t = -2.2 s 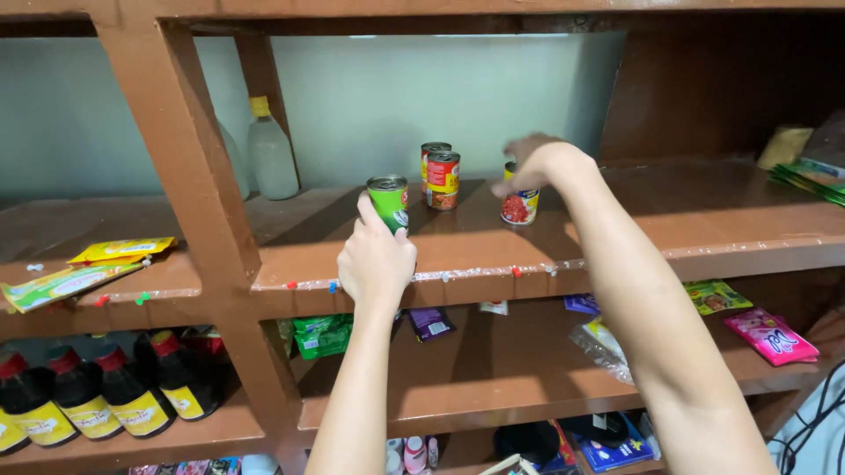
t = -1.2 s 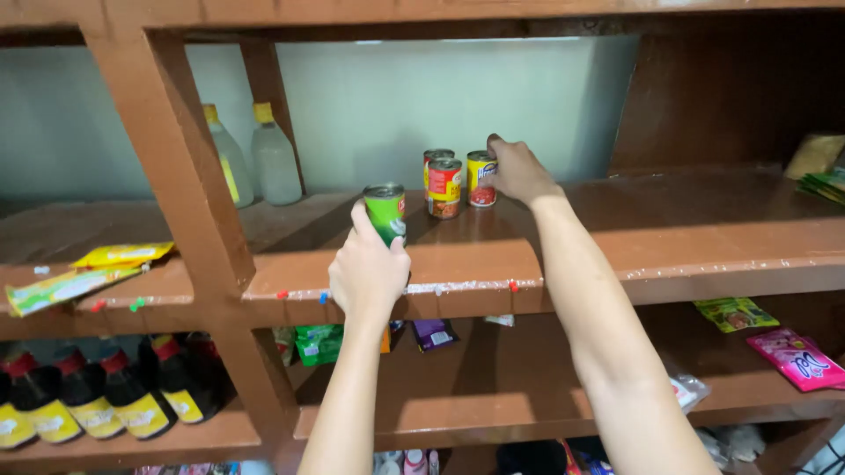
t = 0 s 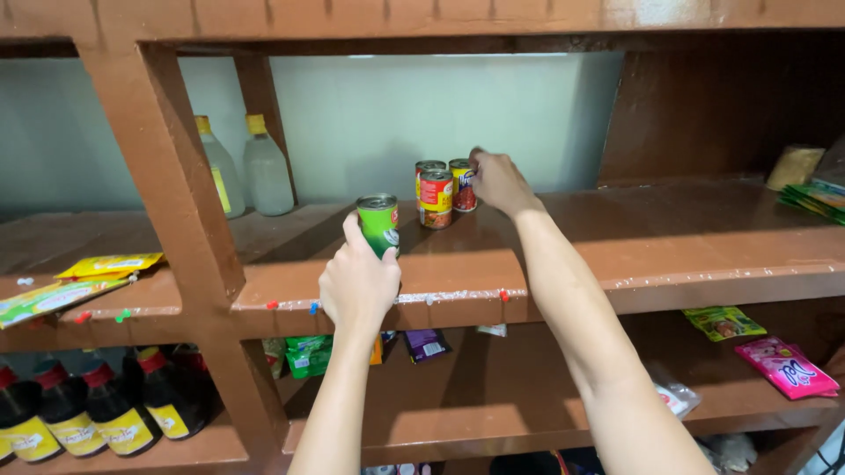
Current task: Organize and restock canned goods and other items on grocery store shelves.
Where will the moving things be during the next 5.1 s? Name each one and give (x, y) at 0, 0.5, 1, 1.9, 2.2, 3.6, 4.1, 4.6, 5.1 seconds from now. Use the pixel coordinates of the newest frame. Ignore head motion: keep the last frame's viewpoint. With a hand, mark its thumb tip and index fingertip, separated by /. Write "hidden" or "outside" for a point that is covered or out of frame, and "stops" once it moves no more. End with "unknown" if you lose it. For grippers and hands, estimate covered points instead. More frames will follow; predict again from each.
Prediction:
green 555 sardine can: (379, 226) (383, 222) (394, 231) (494, 180) (489, 178) (486, 178) (485, 176) (491, 193) (491, 193)
left hand: (391, 253)/(351, 216) (392, 250)/(350, 215) (393, 249)/(360, 207) (389, 248)/(372, 216) (390, 248)/(369, 217) (390, 252)/(375, 229) (391, 251)/(375, 227) (392, 249)/(380, 229) (397, 248)/(385, 228)
right hand: (477, 176)/(473, 165) (480, 181)/(471, 175) (394, 241)/(387, 190) (483, 180)/(501, 177) (486, 181)/(494, 147) (488, 178)/(495, 158) (496, 169)/(498, 155) (459, 175)/(462, 146) (438, 183)/(436, 174)

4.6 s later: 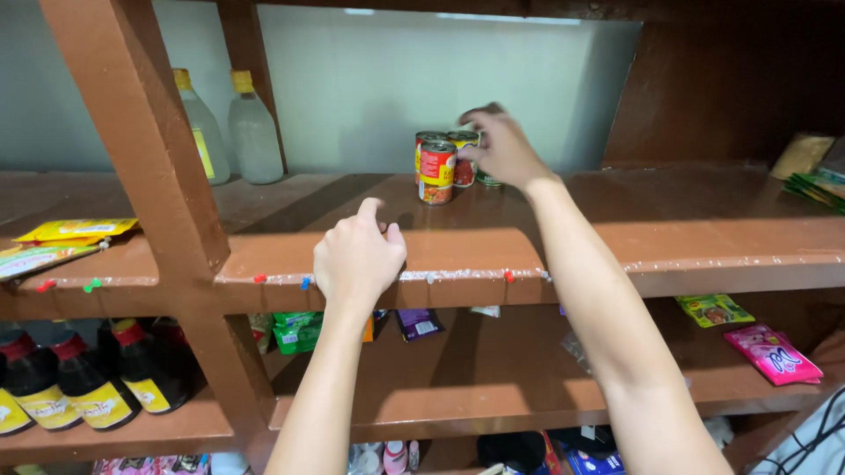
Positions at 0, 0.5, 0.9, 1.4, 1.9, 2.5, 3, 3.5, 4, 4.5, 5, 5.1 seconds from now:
left hand: (391, 229)/(378, 208) (397, 229)/(384, 207) (402, 220)/(387, 200) (361, 319)/(381, 282) outside unknown
right hand: (465, 153)/(469, 123) (442, 161)/(440, 151) (464, 157)/(462, 146) (402, 269)/(432, 273) (328, 380)/(341, 373) unknown

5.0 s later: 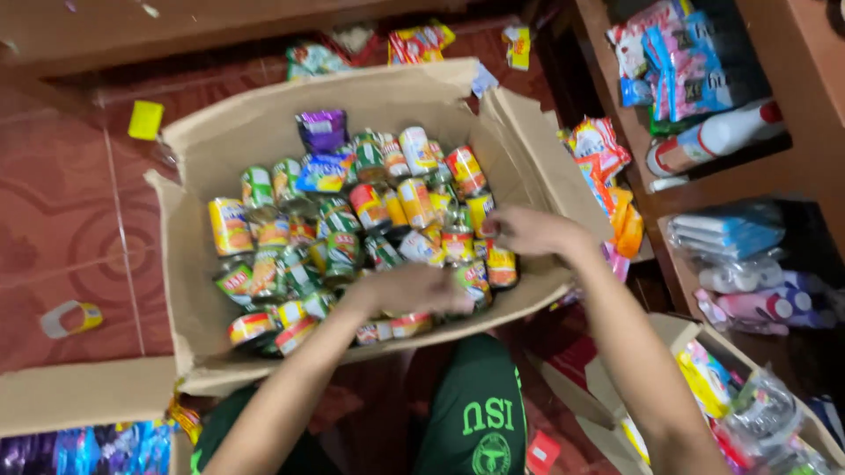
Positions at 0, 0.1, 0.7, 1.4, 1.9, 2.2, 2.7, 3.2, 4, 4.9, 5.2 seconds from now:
red and yellow CDO Karne Norte can: (500, 264) (500, 264) (497, 263) (491, 220) (542, 216) (824, 278) hidden outside outside outside outside
left hand: (460, 306)/(451, 304) (459, 273)/(450, 253) (466, 278)/(462, 252) (500, 243)/(493, 207) (532, 246)/(527, 201) (768, 317)/(792, 241) outside outside outside outside outside
right hand: (500, 244)/(488, 230) (497, 235)/(484, 221) (495, 266)/(497, 246) (497, 215)/(495, 194) (539, 228)/(548, 197) (778, 295)/(805, 266) unknown

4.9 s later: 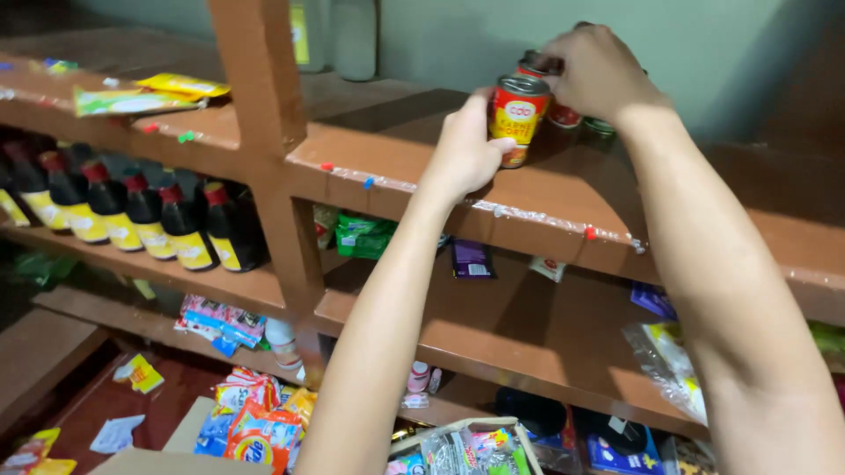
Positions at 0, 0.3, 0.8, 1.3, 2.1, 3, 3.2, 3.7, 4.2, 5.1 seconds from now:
red and yellow CDO Karne Norte can: (539, 84) (536, 97) (541, 102) (545, 104) (538, 72) stops
red and yellow CDO Karne Norte can: (516, 120) (510, 120) (510, 120) (514, 120) (524, 118) (540, 111) (540, 111) (522, 125) stops
left hand: (514, 141)/(497, 91) (507, 142)/(492, 92) (508, 142)/(495, 92) (511, 145)/(498, 93) (499, 144)/(507, 100) (508, 141)/(520, 94) (506, 141)/(519, 94) (490, 121)/(499, 93) outside outside
right hand: (544, 87)/(536, 69) (552, 78)/(548, 68) (555, 78)/(555, 70) (547, 70)/(544, 60) (536, 112)/(538, 79) (572, 105)/(559, 83) (578, 107)/(566, 83) (592, 168)/(562, 112) outside outside

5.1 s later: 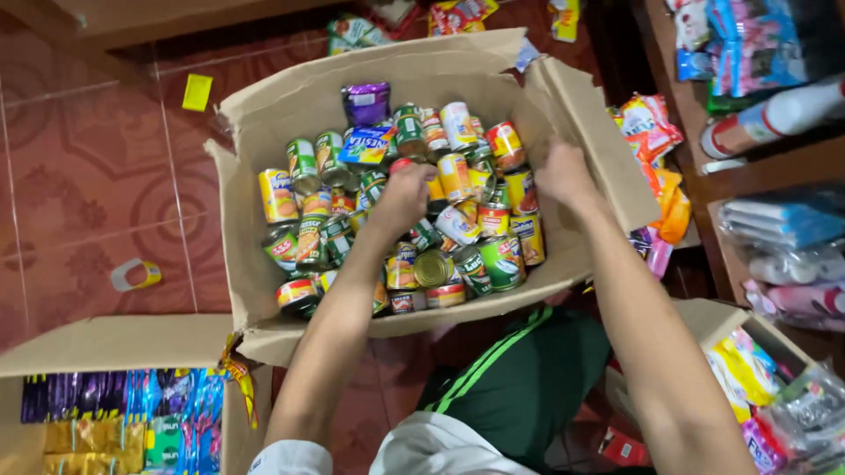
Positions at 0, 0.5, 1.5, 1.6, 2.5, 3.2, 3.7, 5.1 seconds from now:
red and yellow CDO Karne Norte can: (506, 145) (483, 161) (468, 170) (467, 179) outside hidden hidden hidden
left hand: (422, 184)/(432, 173) (425, 194)/(435, 165) (450, 216)/(448, 165) (453, 185)/(454, 154) outside unknown
right hand: (541, 170)/(535, 148) (504, 176)/(488, 140) (471, 177)/(486, 152) (467, 178)/(488, 151) outside unknown

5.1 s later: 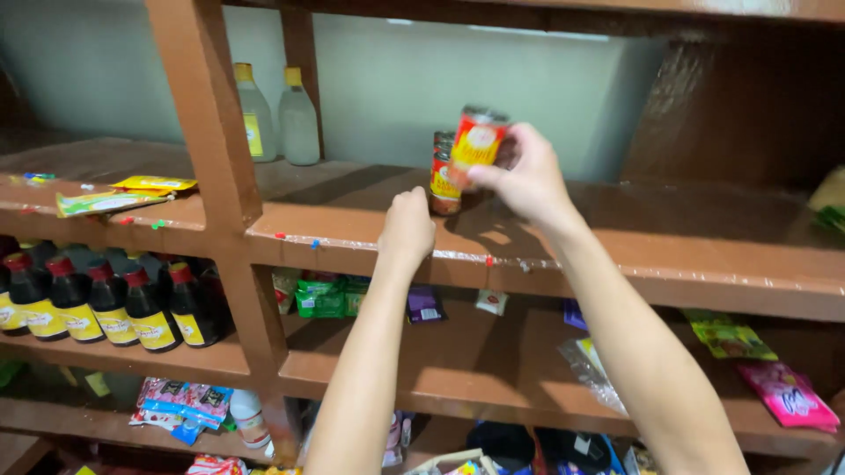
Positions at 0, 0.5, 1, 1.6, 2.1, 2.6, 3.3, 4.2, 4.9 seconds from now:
red and yellow CDO Karne Norte can: (475, 146) (458, 107) (448, 101) (447, 107) (443, 118) (443, 118) hidden hidden hidden
left hand: (418, 216)/(420, 206) (419, 218)/(421, 187) (424, 220)/(425, 161) (423, 219)/(423, 168) (417, 219)/(422, 177) (395, 246)/(416, 217) outside outside outside
right hand: (471, 174)/(486, 139) (455, 120)/(471, 100) (445, 118)/(464, 97) (444, 120)/(464, 97) (466, 113)/(479, 88) (391, 416)/(383, 398) outside outside outside

